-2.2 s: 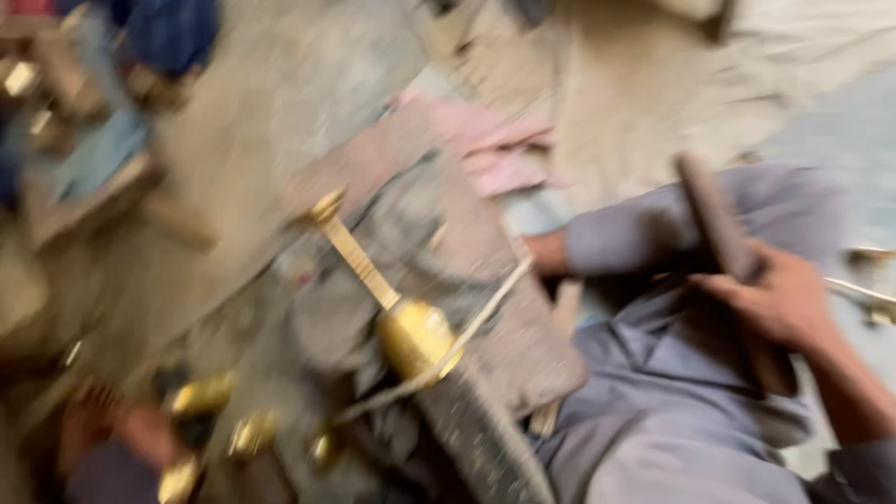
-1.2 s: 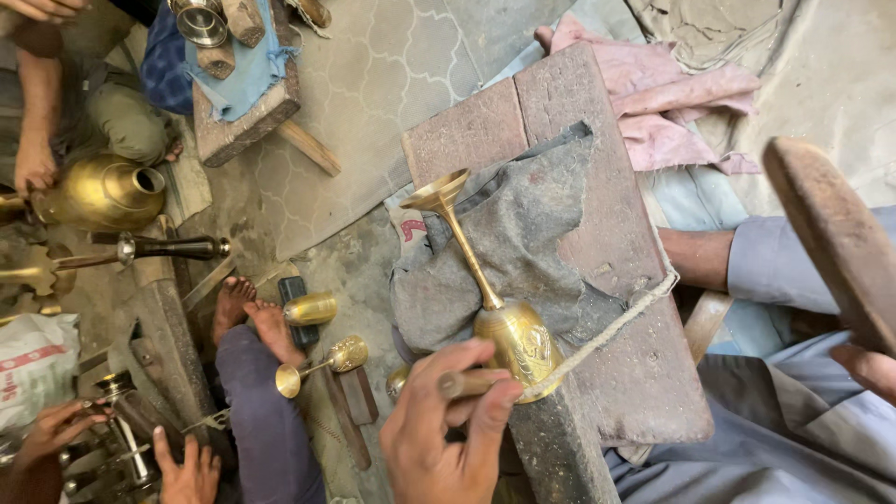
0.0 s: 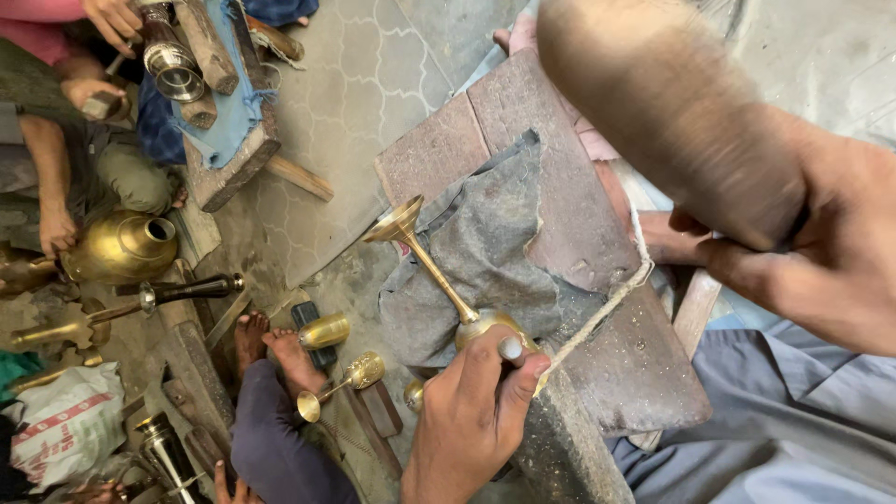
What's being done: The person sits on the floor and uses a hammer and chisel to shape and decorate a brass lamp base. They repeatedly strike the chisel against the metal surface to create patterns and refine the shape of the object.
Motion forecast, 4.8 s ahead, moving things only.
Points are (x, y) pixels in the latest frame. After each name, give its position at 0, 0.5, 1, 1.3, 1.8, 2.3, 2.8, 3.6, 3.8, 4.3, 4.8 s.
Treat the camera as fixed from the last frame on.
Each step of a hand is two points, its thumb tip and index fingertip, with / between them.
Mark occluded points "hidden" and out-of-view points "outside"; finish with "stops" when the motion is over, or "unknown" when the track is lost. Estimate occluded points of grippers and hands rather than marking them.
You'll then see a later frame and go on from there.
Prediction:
flat wooden mallet stick: (693, 140) (669, 258) (656, 226) (649, 226) (672, 272) (691, 143) (686, 181) (685, 222) (705, 198) (710, 223) (640, 224)
small metal chisel: (510, 357) (505, 359) (500, 361) (498, 359) (497, 359) (496, 358) (511, 365) (520, 367) (521, 367) (464, 366) (496, 375)
left hand: (540, 364)/(514, 337) (536, 367)/(510, 338) (532, 367)/(509, 340) (528, 364)/(506, 335) (532, 366)/(507, 330) (531, 367)/(511, 333) (538, 378)/(523, 337) (541, 382)/(529, 340) (540, 377)/(531, 335) (514, 370)/(500, 352) (533, 377)/(510, 350)
right hand: (716, 261)/(677, 193) (702, 264)/(670, 189) (746, 257)/(673, 181) (730, 250)/(662, 178) (733, 252)/(667, 183) (740, 250)/(676, 177) (736, 248)/(669, 169) (733, 252)/(670, 185) (737, 261)/(650, 196) (742, 250)/(711, 170) (716, 248)/(666, 175)

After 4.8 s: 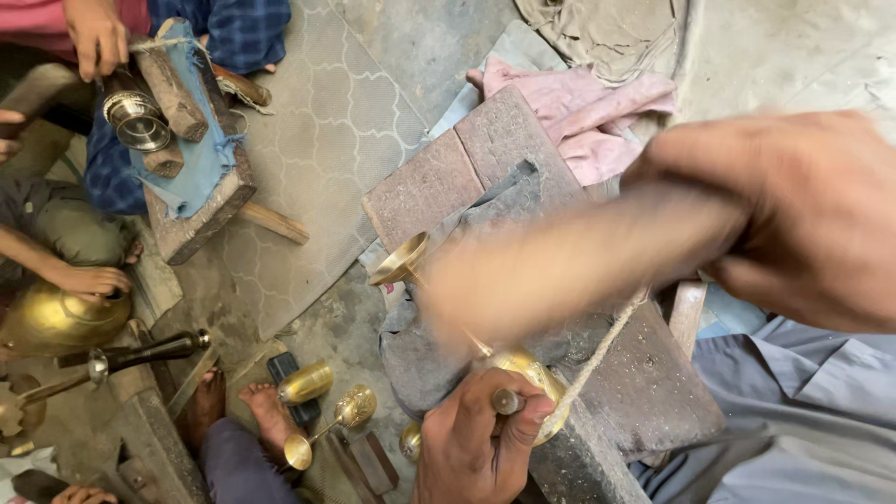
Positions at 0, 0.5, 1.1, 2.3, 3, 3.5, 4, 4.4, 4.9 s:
flat wooden mallet stick: (630, 245) (648, 275) (637, 258) (720, 368) (628, 325) (635, 244) (650, 193) (615, 270) (646, 226)
small metal chisel: (507, 403) (504, 400) (500, 396) (465, 398) (536, 393) (536, 379) (535, 386) (530, 388) (542, 399)
left hand: (544, 402)/(518, 377) (530, 394)/(506, 374) (533, 404)/(511, 376) (510, 401)/(494, 371) (562, 401)/(544, 368) (562, 400)/(542, 369) (561, 402)/(546, 367) (564, 406)/(546, 369) (569, 422)/(553, 374)
right hand: (701, 264)/(651, 199) (685, 259)/(640, 198) (708, 266)/(646, 194) (746, 391)/(720, 319) (716, 346)/(673, 252) (708, 333)/(675, 259) (697, 326)/(662, 250) (718, 318)/(672, 251) (730, 310)/(691, 250)

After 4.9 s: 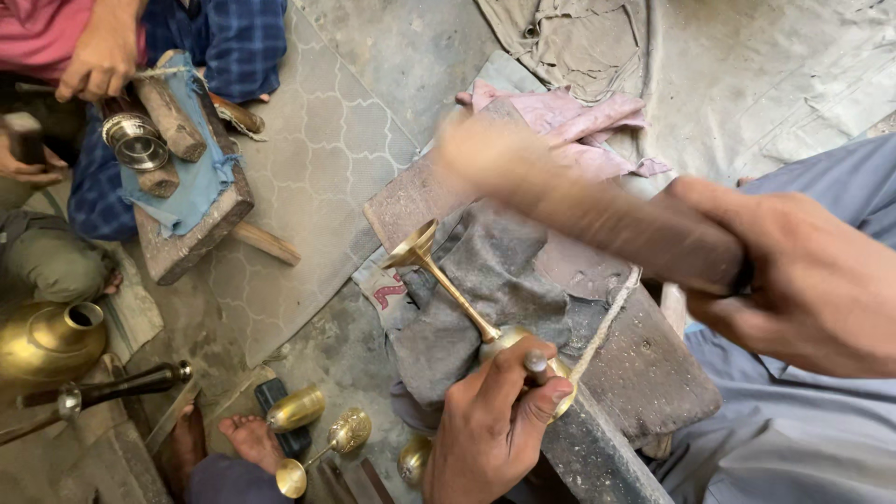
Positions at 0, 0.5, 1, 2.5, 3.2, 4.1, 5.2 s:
flat wooden mallet stick: (616, 217) (625, 274) (630, 316) (592, 188) (577, 240) (614, 302) (621, 225)
small metal chisel: (536, 368) (548, 378) hidden (526, 371) (524, 375) hidden (516, 358)
left hand: (562, 385)/(545, 346) (571, 401)/(555, 349) (574, 407)/(558, 369) (556, 393)/(540, 354) (557, 397)/(540, 359) (557, 401)/(553, 365) (542, 381)/(525, 337)
right hand: (691, 284)/(655, 235) (700, 290)/(647, 232) (716, 314)/(659, 250) (629, 295)/(612, 240) (647, 290)/(594, 233) (666, 297)/(618, 233) (665, 334)/(647, 223)

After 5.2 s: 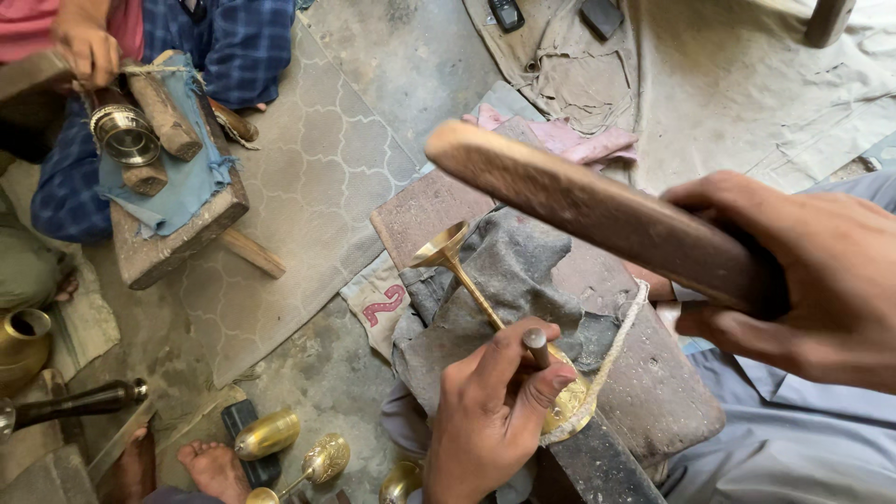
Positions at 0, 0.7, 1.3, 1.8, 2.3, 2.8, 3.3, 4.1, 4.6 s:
flat wooden mallet stick: (637, 227) (647, 143) (622, 274) (624, 259) (620, 265) (611, 284) (629, 268) (637, 260) hidden
small metal chisel: (536, 350) (531, 340) (538, 345) (545, 349) (536, 361) hidden hidden hidden (518, 340)
left hand: (564, 373)/(544, 330) (560, 366)/(545, 320) (563, 376)/(548, 321) (566, 368)/(556, 315) (567, 385)/(556, 343) (582, 393)/(563, 357) (582, 390)/(568, 351) (578, 389)/(564, 344) (553, 356)/(533, 317)
right hand: (678, 328)/(660, 226) (664, 284)/(616, 202) (672, 290)/(626, 213) (667, 275)/(636, 211) (668, 292)/(632, 218) (657, 306)/(618, 237) (644, 286)/(622, 233) (667, 251)/(637, 222) (681, 291)/(676, 266)

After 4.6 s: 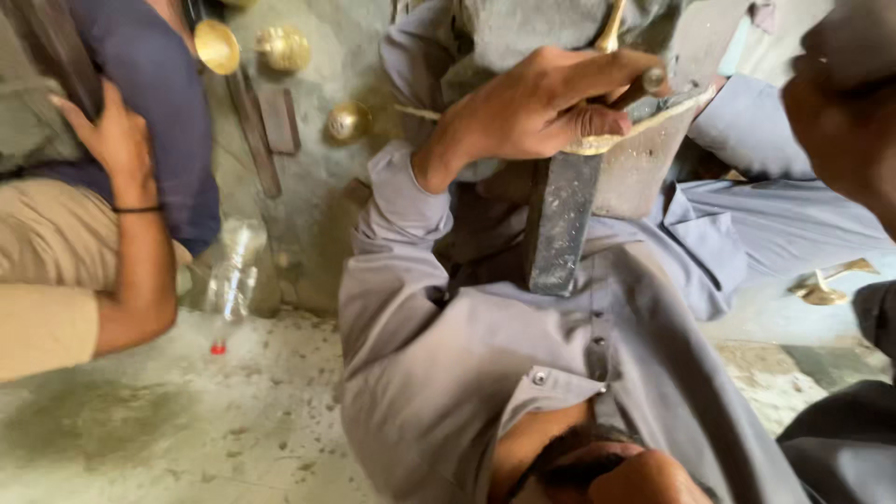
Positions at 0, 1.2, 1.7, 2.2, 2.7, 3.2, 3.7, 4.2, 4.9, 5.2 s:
flat wooden mallet stick: hidden (847, 59) (824, 202) outside (878, 152) (834, 159) (878, 162) (833, 168) (855, 194) (870, 193)
small metal chisel: (637, 84) (591, 71) (488, 129) hidden hidden hidden hidden hidden (589, 141) hidden
left hand: (654, 125)/(682, 68) (606, 105)/(621, 72) (520, 140)/(494, 110) (647, 128)/(632, 108) (644, 126)/(624, 99) (601, 150)/(596, 127) (605, 156)/(598, 134) (630, 164)/(628, 121) (616, 176)/(622, 140) (638, 160)/(640, 136)
right hand: (745, 173)/(766, 150) (890, 123)/outside (766, 228)/(796, 224) (881, 185)/outside outside outside outside outside outside outside

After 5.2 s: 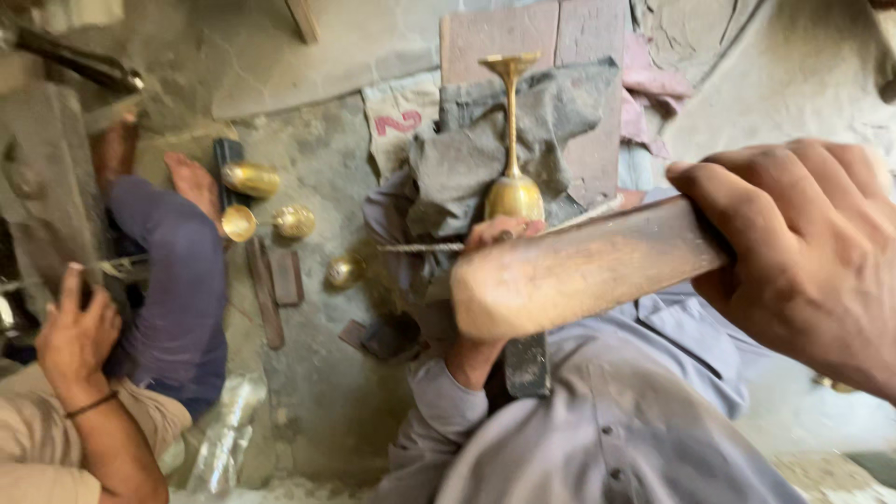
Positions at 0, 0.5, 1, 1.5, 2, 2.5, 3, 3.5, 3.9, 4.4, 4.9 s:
flat wooden mallet stick: (644, 249) (652, 223) (683, 216) (745, 154) (795, 48) (803, 39) (692, 119) (685, 163) (570, 172) (635, 163) (845, 88)
small metal chisel: hidden hidden hidden (538, 198) (542, 196) (537, 205) (537, 201) (496, 198) (467, 197) (478, 200) (552, 194)
left hand: (536, 247)/(528, 230) (537, 261)/(525, 228) (524, 245)/(512, 230) (553, 214)/(537, 179) (558, 215)/(542, 185) (554, 226)/(541, 195) (552, 218)/(536, 189) (540, 218)/(526, 206) (494, 208)/(475, 191) (508, 218)/(491, 194) (553, 219)/(556, 177)
right hand: (694, 234)/(674, 163) (703, 235)/(673, 149) (718, 189)/(707, 169) (818, 171)/(816, 122) (725, 158)/(739, 102) (730, 161)/(729, 110) (727, 135)/(734, 94) (690, 168)/(688, 137) (527, 217)/(556, 170) (600, 211)/(632, 179) (743, 192)/(800, 99)

